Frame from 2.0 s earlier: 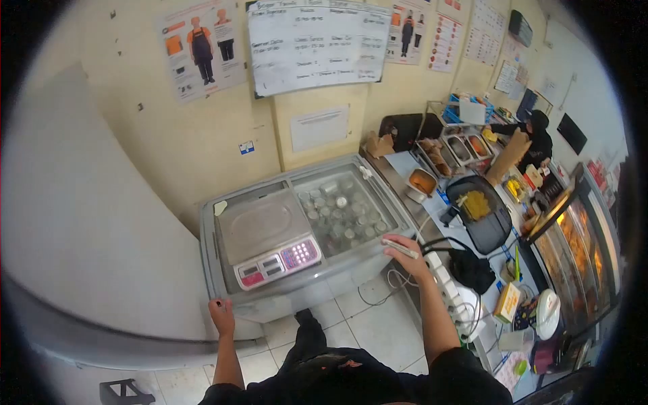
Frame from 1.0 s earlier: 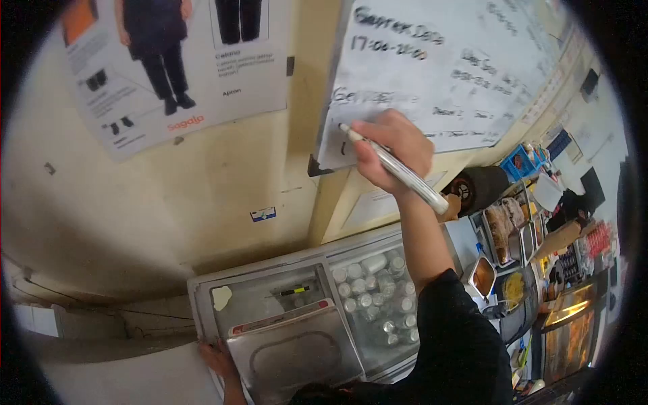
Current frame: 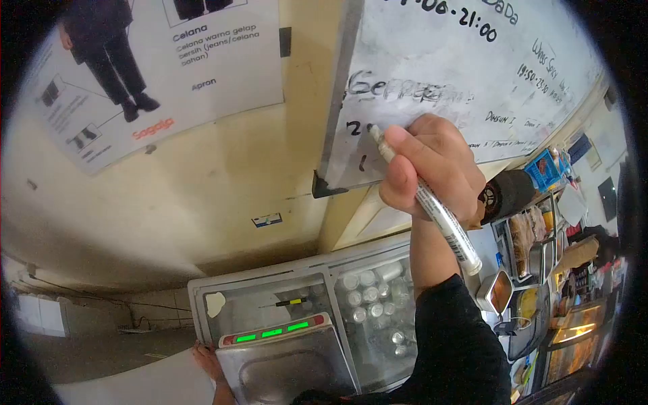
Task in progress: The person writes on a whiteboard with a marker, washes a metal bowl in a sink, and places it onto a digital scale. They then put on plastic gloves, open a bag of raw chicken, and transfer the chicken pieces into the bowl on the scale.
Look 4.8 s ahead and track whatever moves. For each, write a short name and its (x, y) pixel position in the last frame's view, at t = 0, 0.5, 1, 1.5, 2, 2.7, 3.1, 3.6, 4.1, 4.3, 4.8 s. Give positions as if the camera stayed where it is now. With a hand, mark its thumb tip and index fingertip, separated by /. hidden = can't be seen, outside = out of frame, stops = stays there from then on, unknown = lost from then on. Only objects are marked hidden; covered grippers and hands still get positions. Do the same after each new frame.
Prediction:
white whiteboard marker: (426, 198) (426, 206) (436, 193) (445, 193) (457, 198) (459, 190) (464, 191) (479, 195) (475, 188) (477, 189) (479, 288)
right hand: (400, 148)/(396, 133) (398, 142)/(392, 136) (403, 150)/(408, 132) (419, 153)/(419, 133) (439, 149)/(434, 133) (433, 150)/(438, 132) (443, 150)/(445, 132) (460, 150)/(460, 135) (449, 148)/(455, 134) (455, 146)/(457, 132) (458, 269)/(442, 258)

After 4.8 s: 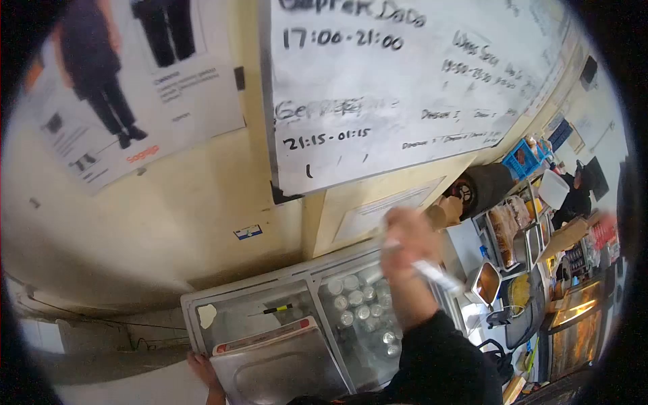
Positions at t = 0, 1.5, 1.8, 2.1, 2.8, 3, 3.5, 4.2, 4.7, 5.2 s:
white whiteboard marker: (427, 269) (539, 164) (524, 142) stops
left hand: (196, 353)/(192, 348) (321, 320)/(300, 292) (328, 319)/(303, 291) (322, 321)/(304, 292) (322, 320)/(302, 292) stops
right hand: (401, 252)/(389, 245) (526, 150)/(529, 142) (515, 130)/(512, 124) (513, 133)/(508, 124) (514, 130)/(507, 124) (517, 133)/(511, 126) (512, 133)/(507, 123) (515, 128)/(511, 122) stops

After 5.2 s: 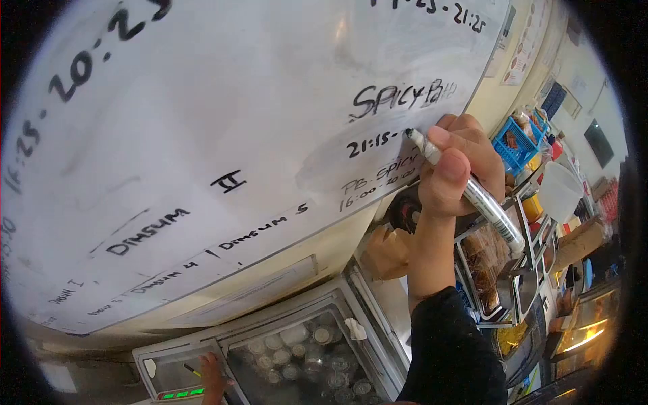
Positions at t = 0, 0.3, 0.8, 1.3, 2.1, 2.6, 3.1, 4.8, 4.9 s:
white whiteboard marker: (470, 189) (470, 189) (478, 184) (484, 179) (512, 183) outside outside hidden hidden
left hand: (235, 383)/(209, 356) (234, 383)/(210, 356) (233, 383)/(210, 356) (233, 383)/(211, 356) (235, 384)/(210, 355) (252, 388)/(252, 383) outside unknown
right hand: (443, 154)/(438, 124) (436, 152)/(435, 129) (462, 137)/(448, 130) (470, 136)/(457, 128) (514, 153)/(496, 151) outside outside unknown

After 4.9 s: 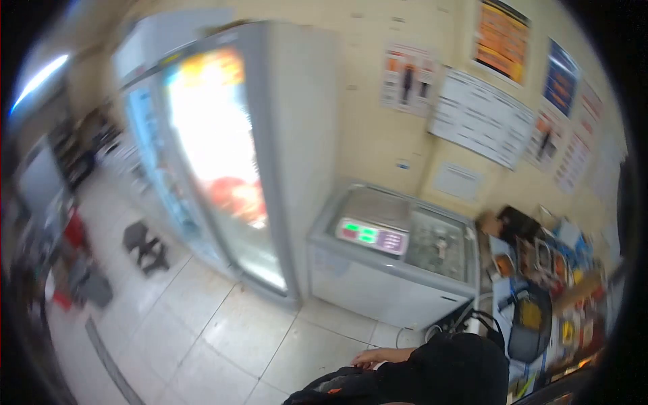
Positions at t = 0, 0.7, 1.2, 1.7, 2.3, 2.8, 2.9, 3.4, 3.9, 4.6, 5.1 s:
left hand: (269, 404)/outside outside outside outside (60, 364)/(61, 364) unknown
right hand: (350, 363)/(352, 366) (217, 374)/(228, 369) (100, 351)/(104, 351) (105, 339)/(106, 340) (63, 318)/(65, 318) (49, 316)/(51, 316) (44, 316)/(46, 316) unknown

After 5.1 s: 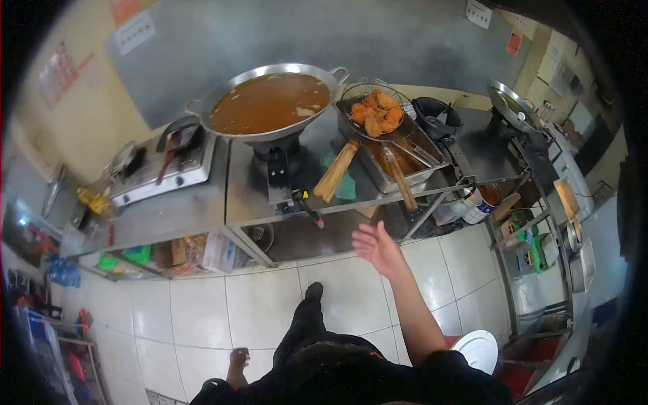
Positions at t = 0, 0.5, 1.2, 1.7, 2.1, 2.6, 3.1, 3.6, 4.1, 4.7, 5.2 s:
wooden-handled wire strainer with fried chicken: (359, 136) (365, 140) (370, 145) (387, 147) (453, 208) (514, 403) hidden hidden outside stops
left hand: (246, 349)/(248, 348) (268, 250)/(269, 250) (266, 260)/(267, 261) (274, 260)/(274, 263) (307, 272)/(307, 275) (354, 344)/(353, 342) (401, 396)/(399, 395) outside unknown
right hand: (383, 222)/(362, 228) (354, 137)/(346, 139) (354, 133)/(357, 141) (379, 145)/(381, 155) (467, 255)/(459, 256) outside unknown

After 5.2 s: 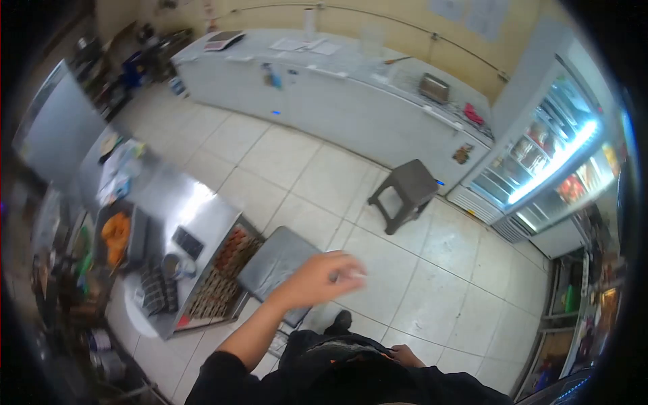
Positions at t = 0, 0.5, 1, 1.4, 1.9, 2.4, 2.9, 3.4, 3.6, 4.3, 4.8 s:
digital scale with pink keypad: (224, 40) (224, 40) (224, 40) (224, 40) (224, 40) (224, 40) (216, 42) (203, 39) (200, 38) stops
left hand: (357, 288)/(356, 277) (308, 277)/(310, 278) (284, 180)/(284, 180) (293, 181)/(294, 182) (204, 121)/(203, 124) (182, 108)/(185, 111) (152, 109)/(154, 112) (138, 63)/(138, 64) (143, 76)/(143, 77) (138, 71)/(138, 72) (140, 58)/(140, 58)
right hand: (384, 351)/(387, 354) (405, 268)/(403, 267) (377, 164)/(381, 166) (302, 95)/(304, 98) (266, 85)/(268, 87) (231, 43)/(231, 47) (211, 36)/(213, 40) (196, 37)/(199, 40) (191, 40)/(194, 43) (155, 54)/(157, 55) (161, 45)/(162, 47)

